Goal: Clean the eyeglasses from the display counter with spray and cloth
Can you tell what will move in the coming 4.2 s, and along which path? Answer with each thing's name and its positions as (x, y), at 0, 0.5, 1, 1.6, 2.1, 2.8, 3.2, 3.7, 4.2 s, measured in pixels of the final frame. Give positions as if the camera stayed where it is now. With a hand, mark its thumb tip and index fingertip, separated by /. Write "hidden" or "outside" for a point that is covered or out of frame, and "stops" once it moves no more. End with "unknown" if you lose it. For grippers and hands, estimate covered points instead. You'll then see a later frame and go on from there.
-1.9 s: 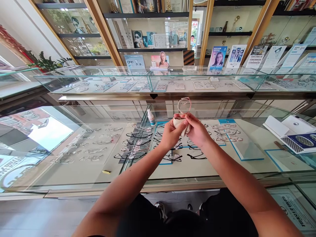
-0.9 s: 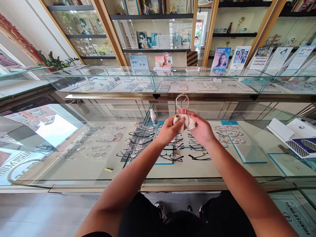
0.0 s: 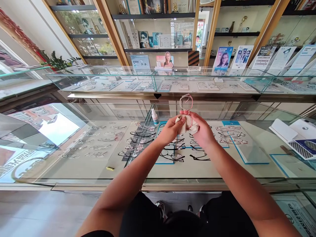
pink-framed eyeglasses: (187, 111) (187, 111) (185, 112) (187, 112) (193, 110) (206, 101) (206, 102) (202, 95) (193, 71)
beige cleaning cloth: (187, 124) (185, 123) (183, 124) (186, 124) (181, 121) (175, 109) (187, 106) (174, 98) (151, 84)
left hand: (188, 118)/(185, 125) (195, 128)/(189, 124) (186, 115)/(181, 126) (196, 127)/(189, 124) (186, 116)/(184, 124) (185, 105)/(181, 112) (187, 109)/(191, 114) (193, 102)/(197, 80) (183, 86)/(168, 55)
right hand: (192, 114)/(186, 112) (191, 114)/(186, 114) (189, 116)/(182, 114) (190, 114)/(187, 115) (195, 111)/(192, 112) (209, 103)/(206, 106) (209, 105)/(205, 108) (207, 95)/(205, 101) (211, 84)/(220, 54)

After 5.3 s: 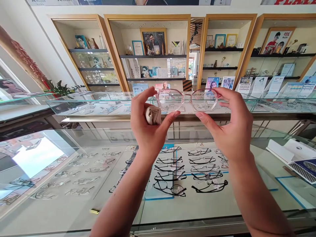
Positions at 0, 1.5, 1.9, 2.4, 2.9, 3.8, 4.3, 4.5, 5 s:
beige cleaning cloth: (153, 115) (152, 116) (153, 116) (153, 115) (153, 116) (156, 119) (156, 118) (155, 115) (159, 120)
left hand: (177, 111)/(157, 89) (172, 108)/(160, 93) (171, 107)/(160, 93) (172, 108)/(159, 92) (172, 108)/(158, 92) (176, 109)/(160, 94) (173, 110)/(156, 93) (172, 108)/(156, 91) (175, 111)/(159, 96)
right hand: (199, 112)/(208, 88) (200, 113)/(215, 80) (200, 112)/(210, 82) (201, 112)/(210, 81) (201, 111)/(209, 80) (195, 112)/(201, 93) (195, 111)/(205, 87) (193, 113)/(207, 87) (193, 112)/(204, 90)

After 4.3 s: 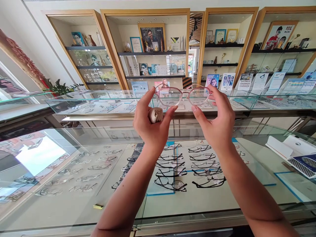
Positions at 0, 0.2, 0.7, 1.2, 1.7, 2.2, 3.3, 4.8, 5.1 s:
pink-framed eyeglasses: (185, 95) (182, 96) (185, 97) (184, 96) (185, 96) (184, 97) (181, 96) (192, 108) (193, 109)
beige cleaning cloth: (156, 115) (155, 113) (159, 117) (158, 114) (158, 114) (157, 117) (155, 115) (168, 117) (169, 118)
left hand: (173, 107)/(155, 90) (172, 106)/(156, 89) (175, 108)/(158, 94) (173, 106)/(159, 93) (173, 107)/(161, 93) (174, 107)/(158, 93) (172, 107)/(155, 94) (187, 118)/(176, 100) (189, 122)/(177, 102)
right hand: (195, 108)/(205, 83) (193, 110)/(206, 84) (193, 109)/(204, 86) (193, 109)/(206, 85) (194, 109)/(209, 83) (193, 109)/(205, 86) (207, 104)/(205, 88) (199, 108)/(197, 111) (199, 111)/(198, 116)

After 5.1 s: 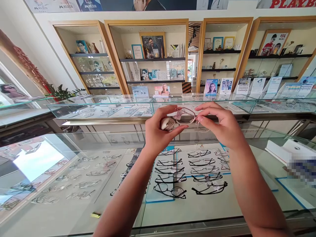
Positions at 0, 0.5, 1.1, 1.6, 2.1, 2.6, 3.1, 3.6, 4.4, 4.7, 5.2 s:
pink-framed eyeglasses: (192, 117) (195, 122) (209, 129) (243, 147) (249, 164) (248, 169) (249, 175) stops
beige cleaning cloth: (168, 124) (169, 124) (195, 142) (220, 147) hidden hidden hidden (184, 164) (195, 152) (176, 143) (178, 151)
black-framed eyeglasses: (209, 188) (209, 188) (209, 188) (209, 188) (209, 188) (209, 188) (209, 188) (209, 188) (208, 161) (187, 144) (188, 148)
left hand: (188, 127)/(177, 109) (190, 130)/(178, 110) (213, 137)/(209, 137) (240, 151)/(232, 152) (240, 167)/(237, 164) (238, 170)/(236, 168) (227, 171)/(222, 170) (209, 173)/(206, 177) (204, 159)/(200, 161) (186, 143)/(182, 145) (188, 150)/(184, 153)
right hand: (197, 117)/(197, 121) (197, 120)/(194, 123) (214, 129)/(210, 131) (247, 161)/(241, 153) (276, 163)/(269, 171) (287, 163)/(279, 182) (291, 163)/(281, 184) (282, 161)/(278, 182) (240, 155)/(248, 168) (192, 142)/(195, 146) (192, 149)/(193, 153)

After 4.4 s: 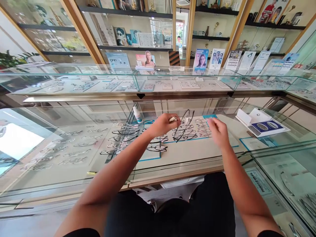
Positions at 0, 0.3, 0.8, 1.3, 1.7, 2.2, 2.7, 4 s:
beige cleaning cloth: (173, 119) (153, 111) (155, 117) (153, 116) (155, 117) (154, 116) (142, 111) (153, 115)
black-framed eyeglasses: (183, 125) (166, 112) (168, 116) (166, 116) (168, 115) (167, 116) (156, 112) (163, 113)
left hand: (181, 124)/(177, 126) (165, 111)/(162, 114) (167, 118)/(164, 121) (166, 116)/(164, 121) (165, 117)/(164, 120) (164, 116)/(163, 119) (152, 107)/(152, 112) (161, 115)/(161, 117)
right hand: (209, 119)/(215, 129) (171, 111)/(174, 115) (171, 117)/(172, 121) (169, 116)/(171, 121) (170, 115)/(172, 118) (173, 114)/(176, 117) (175, 114)/(177, 118) (174, 113)/(178, 102)

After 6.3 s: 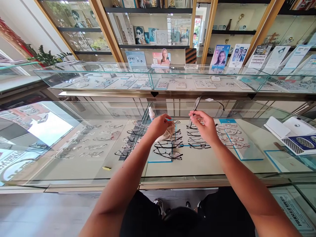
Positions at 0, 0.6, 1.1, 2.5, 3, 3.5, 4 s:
black-framed eyeglasses: (196, 112) (196, 112) (196, 112) (187, 119) (191, 117) (196, 114) (195, 113)
small white spray bottle: (152, 114) (150, 113) (151, 109) hidden (174, 118) (176, 121) hidden
left hand: (170, 121)/(170, 120) (156, 114)/(148, 108) (154, 113)/(152, 110) unknown
right hand: (190, 116)/(189, 114) (191, 116)/(189, 115) (191, 116)/(189, 116) (185, 125)/(181, 129) (188, 121)/(184, 123) (193, 116)/(188, 117) (194, 115)/(190, 118)

